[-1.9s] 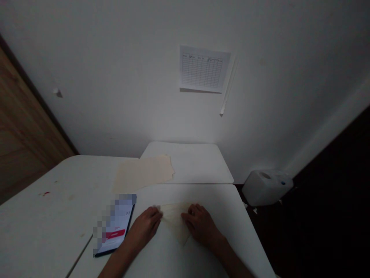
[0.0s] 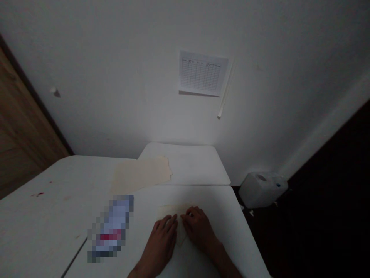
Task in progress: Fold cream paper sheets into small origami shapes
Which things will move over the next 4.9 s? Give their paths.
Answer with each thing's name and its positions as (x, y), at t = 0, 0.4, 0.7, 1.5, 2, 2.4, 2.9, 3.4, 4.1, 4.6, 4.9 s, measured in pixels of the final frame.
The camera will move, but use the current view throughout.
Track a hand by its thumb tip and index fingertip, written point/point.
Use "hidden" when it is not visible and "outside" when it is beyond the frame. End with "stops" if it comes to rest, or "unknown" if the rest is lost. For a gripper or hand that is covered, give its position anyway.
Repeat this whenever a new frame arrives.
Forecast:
left hand: (173, 234)/(181, 224) (172, 235)/(178, 223) (161, 237)/(164, 223) (172, 238)/(176, 222) (167, 220)/(173, 219) (165, 219)/(170, 203) (164, 220)/(165, 219) (167, 208)/(171, 210) (159, 235)/(172, 225) (165, 232)/(171, 229) (166, 229)/(169, 224)
right hand: (186, 221)/(181, 219) (184, 222)/(178, 218) (184, 222)/(178, 218) (187, 222)/(181, 218) (199, 218)/(195, 216) (197, 220)/(190, 203) (197, 220)/(192, 212) (196, 208)/(195, 207) (200, 227)/(191, 226) (202, 230)/(196, 227) (202, 228)/(197, 223)

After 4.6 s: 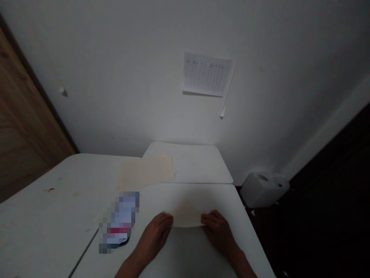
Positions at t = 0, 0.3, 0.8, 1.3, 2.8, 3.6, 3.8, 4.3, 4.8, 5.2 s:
left hand: (171, 227)/(176, 224) (171, 224)/(174, 220) (171, 215)/(172, 213) (170, 216)/(173, 217) (171, 217)/(174, 220) (170, 215)/(173, 219) (170, 215)/(173, 219) (169, 214)/(172, 216) (169, 239)/(182, 228) (170, 238)/(183, 228)
right hand: (206, 226)/(200, 223) (206, 224)/(201, 219) (205, 217)/(204, 211) (204, 217)/(207, 206) (203, 220)/(199, 211) (190, 232)/(183, 222) stops

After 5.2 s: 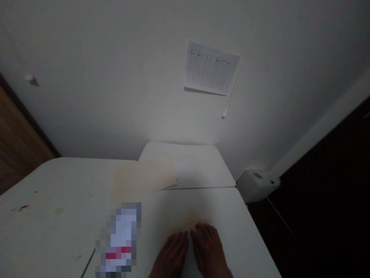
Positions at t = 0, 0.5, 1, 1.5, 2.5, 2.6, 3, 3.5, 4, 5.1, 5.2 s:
left hand: (177, 251)/(191, 239) (173, 252)/(186, 238) (161, 256)/(175, 240) (167, 249)/(178, 234) (173, 249)/(184, 232) (172, 249)/(185, 232) (174, 247)/(184, 232) (173, 247)/(184, 231) (169, 252)/(172, 234) (172, 232)/(178, 222) (172, 232)/(179, 222)
right hand: (198, 243)/(190, 232) (195, 243)/(186, 234) (195, 245)/(186, 236) (194, 243)/(186, 236) (217, 237)/(212, 229) (215, 235)/(211, 228) (193, 245)/(188, 226) (207, 243)/(205, 224) (207, 244)/(205, 224) (198, 227)/(195, 213) (198, 227)/(194, 212)

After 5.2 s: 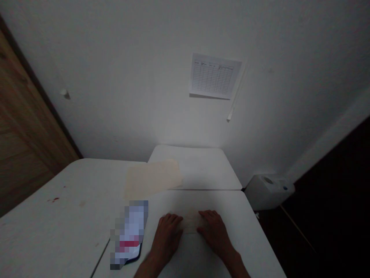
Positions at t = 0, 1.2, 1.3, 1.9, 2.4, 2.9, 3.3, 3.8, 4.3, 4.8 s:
left hand: (178, 230)/(184, 222) (177, 230)/(182, 223) (177, 229)/(182, 223) (178, 230)/(182, 231) (176, 240)/(187, 235) (181, 241)/(186, 243) (184, 238)/(187, 240) (183, 236)/(185, 238) (183, 232)/(184, 232) (176, 253)/(187, 239)
right hand: (203, 227)/(199, 213) (203, 224)/(199, 220) (203, 223)/(200, 221) (205, 227)/(203, 231) (208, 233)/(198, 228) (200, 234)/(195, 232) (196, 240)/(192, 240) (192, 244)/(191, 244) (191, 245)/(188, 242) (191, 244)/(185, 240)

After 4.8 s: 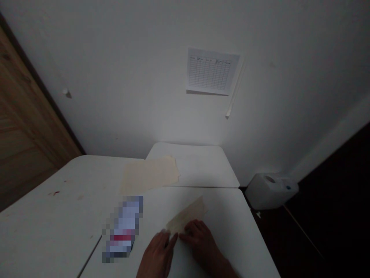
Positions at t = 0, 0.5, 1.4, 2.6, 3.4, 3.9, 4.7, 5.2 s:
folded cream paper sheet: (187, 217) (187, 217) (188, 218) (185, 219) (180, 216) stops
left hand: (169, 248)/(179, 235) (166, 246)/(172, 234) (165, 246)/(172, 234) (187, 239)/(190, 231) (194, 231)/(196, 236) (193, 224)/(195, 230) (192, 226)/(195, 231) (188, 238)/(199, 229)
right hand: (184, 240)/(178, 236) (185, 239)/(180, 237) (192, 242)/(183, 238) (206, 220)/(199, 210) (203, 220)/(199, 206) (211, 229)/(204, 227) (206, 232)/(197, 224) (206, 235)/(196, 226)

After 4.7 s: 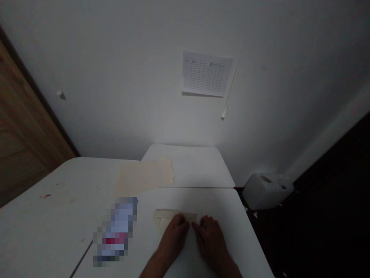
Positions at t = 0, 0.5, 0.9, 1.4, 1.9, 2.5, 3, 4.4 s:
folded cream paper sheet: (172, 219) (173, 219) (172, 219) (172, 219) (172, 219) (173, 220) (177, 233) (182, 235)
left hand: (186, 228)/(190, 232) (182, 239)/(193, 230) (182, 241)/(191, 235) (183, 242)/(191, 238) (182, 241)/(191, 236) (181, 242)/(192, 234) (158, 226)/(164, 215) (174, 247)/(181, 229)
right hand: (200, 233)/(192, 225) (200, 235)/(190, 227) (201, 233)/(194, 226) (200, 232)/(194, 225) (200, 233)/(190, 223) (197, 221)/(195, 214) (200, 220)/(195, 222) (190, 231)/(185, 231)

